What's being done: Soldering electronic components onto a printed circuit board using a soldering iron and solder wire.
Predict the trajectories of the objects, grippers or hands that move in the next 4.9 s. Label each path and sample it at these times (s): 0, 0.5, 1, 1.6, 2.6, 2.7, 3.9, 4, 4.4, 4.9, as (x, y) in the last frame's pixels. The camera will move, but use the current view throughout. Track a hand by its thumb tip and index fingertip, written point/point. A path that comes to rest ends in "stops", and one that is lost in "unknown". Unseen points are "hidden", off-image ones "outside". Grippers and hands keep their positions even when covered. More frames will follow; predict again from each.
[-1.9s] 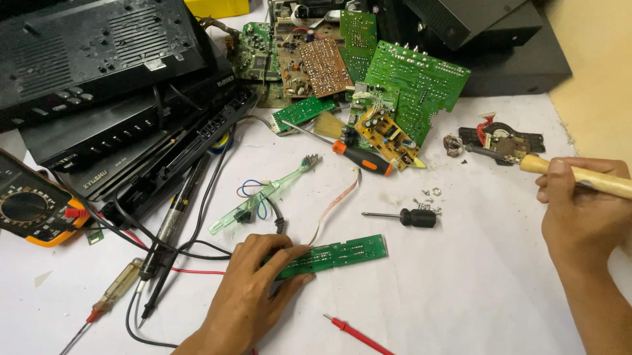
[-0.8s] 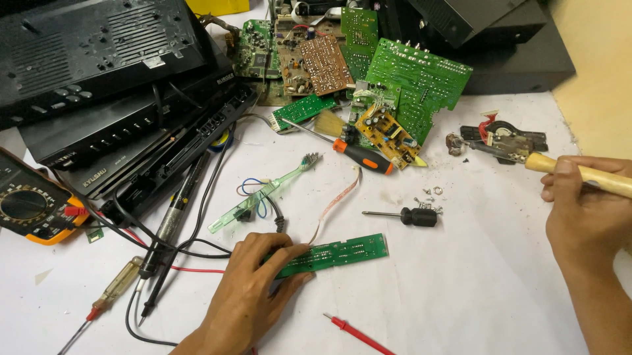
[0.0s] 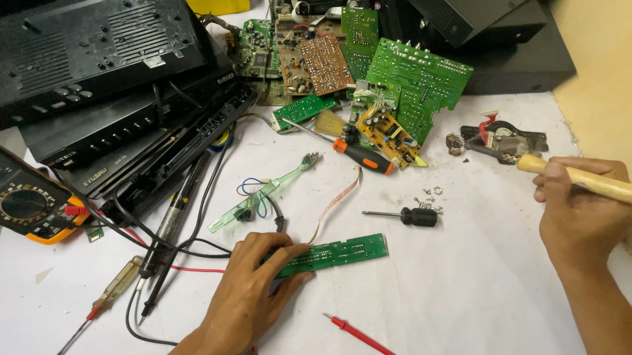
soldering iron with wooden handle: (539, 167) (536, 167) (535, 166) (534, 169) (556, 167) (552, 171) (475, 250) (475, 254) (491, 244) (491, 245)
right hand: (557, 158)/(560, 165) (554, 162)/(561, 165) (551, 162)/(558, 166) (550, 168)/(557, 164) (602, 176)/(583, 170) (604, 177)/(580, 174) (509, 243)/(501, 247) (514, 253)/(503, 251) (539, 236)/(521, 245) (544, 228)/(519, 241)

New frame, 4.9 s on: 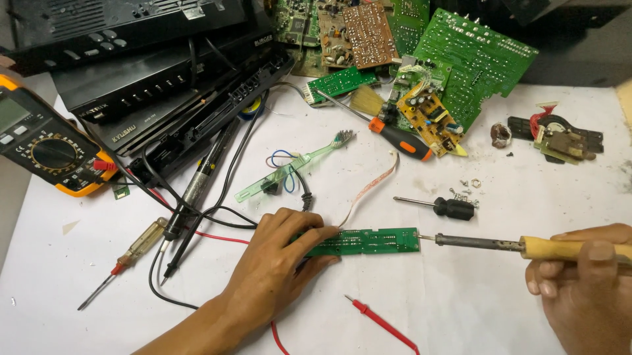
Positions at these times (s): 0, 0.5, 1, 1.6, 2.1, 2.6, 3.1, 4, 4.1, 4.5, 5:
soldering iron with wooden handle: (531, 248) (507, 250) (506, 261) (500, 263) stops
right hand: (599, 237)/(563, 247) (559, 256)/(538, 247) (550, 258)/(537, 260) (539, 261)/(533, 263) (537, 262)/(533, 262) (536, 260)/(533, 260) (537, 262)/(532, 262) (543, 254)/(535, 263) stops

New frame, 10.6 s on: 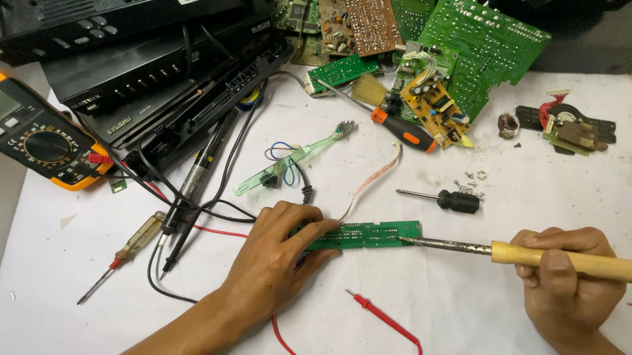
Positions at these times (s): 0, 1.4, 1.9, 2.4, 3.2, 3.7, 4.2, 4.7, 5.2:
soldering iron with wooden handle: (505, 253) (504, 253) (504, 252) (517, 250) (511, 253) (511, 253) (518, 250) (537, 230) (537, 214)
left hand: (338, 249)/(338, 224) (338, 249)/(338, 223) (338, 249)/(338, 223) (338, 249)/(338, 223) (338, 249)/(338, 223) (338, 248)/(338, 222) (340, 249)/(338, 223) (320, 224)/(309, 193) (101, 135)/(108, 122)
right hand: (551, 246)/(539, 251) (553, 247)/(537, 250) (551, 247)/(536, 250) (563, 246)/(549, 252) (557, 246)/(545, 253) (559, 245)/(544, 251) (571, 247)/(548, 259) (595, 224)/(570, 226) (571, 233)/(563, 210)

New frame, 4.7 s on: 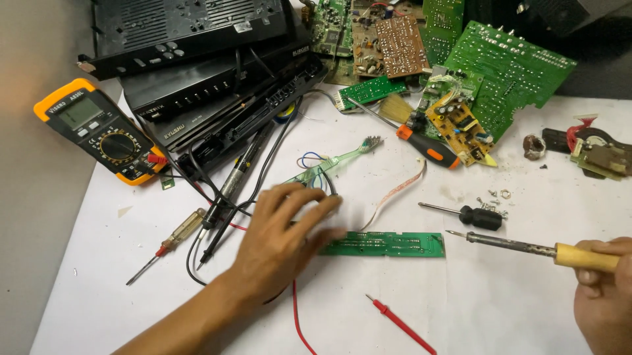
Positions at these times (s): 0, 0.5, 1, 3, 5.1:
soldering iron with wooden handle: (563, 254) (565, 240) (561, 234) (566, 233) (559, 241)
blue and yellow solder wire spool: (286, 111) (286, 111) (286, 111) (286, 111) (325, 223)
left hand: (344, 231)/(336, 200) (171, 140)/(179, 130) (169, 174)/(169, 170) (258, 146)/(257, 133) (324, 232)/(340, 207)
right hand: (626, 252)/(598, 252) (602, 262)/(594, 237) (614, 242)/(593, 230) (595, 253)/(590, 260) (605, 258)/(591, 233)

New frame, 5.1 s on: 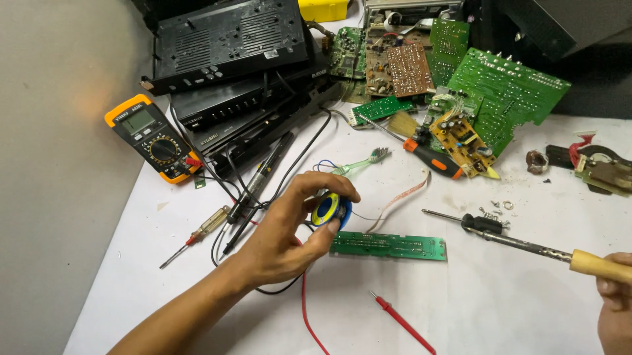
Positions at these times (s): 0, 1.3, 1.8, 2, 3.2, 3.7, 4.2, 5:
soldering iron with wooden handle: (578, 261) (549, 279) (549, 279) (548, 278) (531, 274) stops
blue and yellow solder wire spool: (332, 211) (380, 252) (380, 260) (383, 262) stops
left hand: (331, 220)/(345, 198) (398, 252)/(405, 252) (402, 246)/(405, 245) (406, 248)/(409, 246) (406, 251)/(410, 247) stops
right hand: (626, 280)/(611, 254) (609, 284)/(591, 281) (606, 278)/(585, 279) (601, 276)/(584, 279) (575, 270)/(563, 271) stops

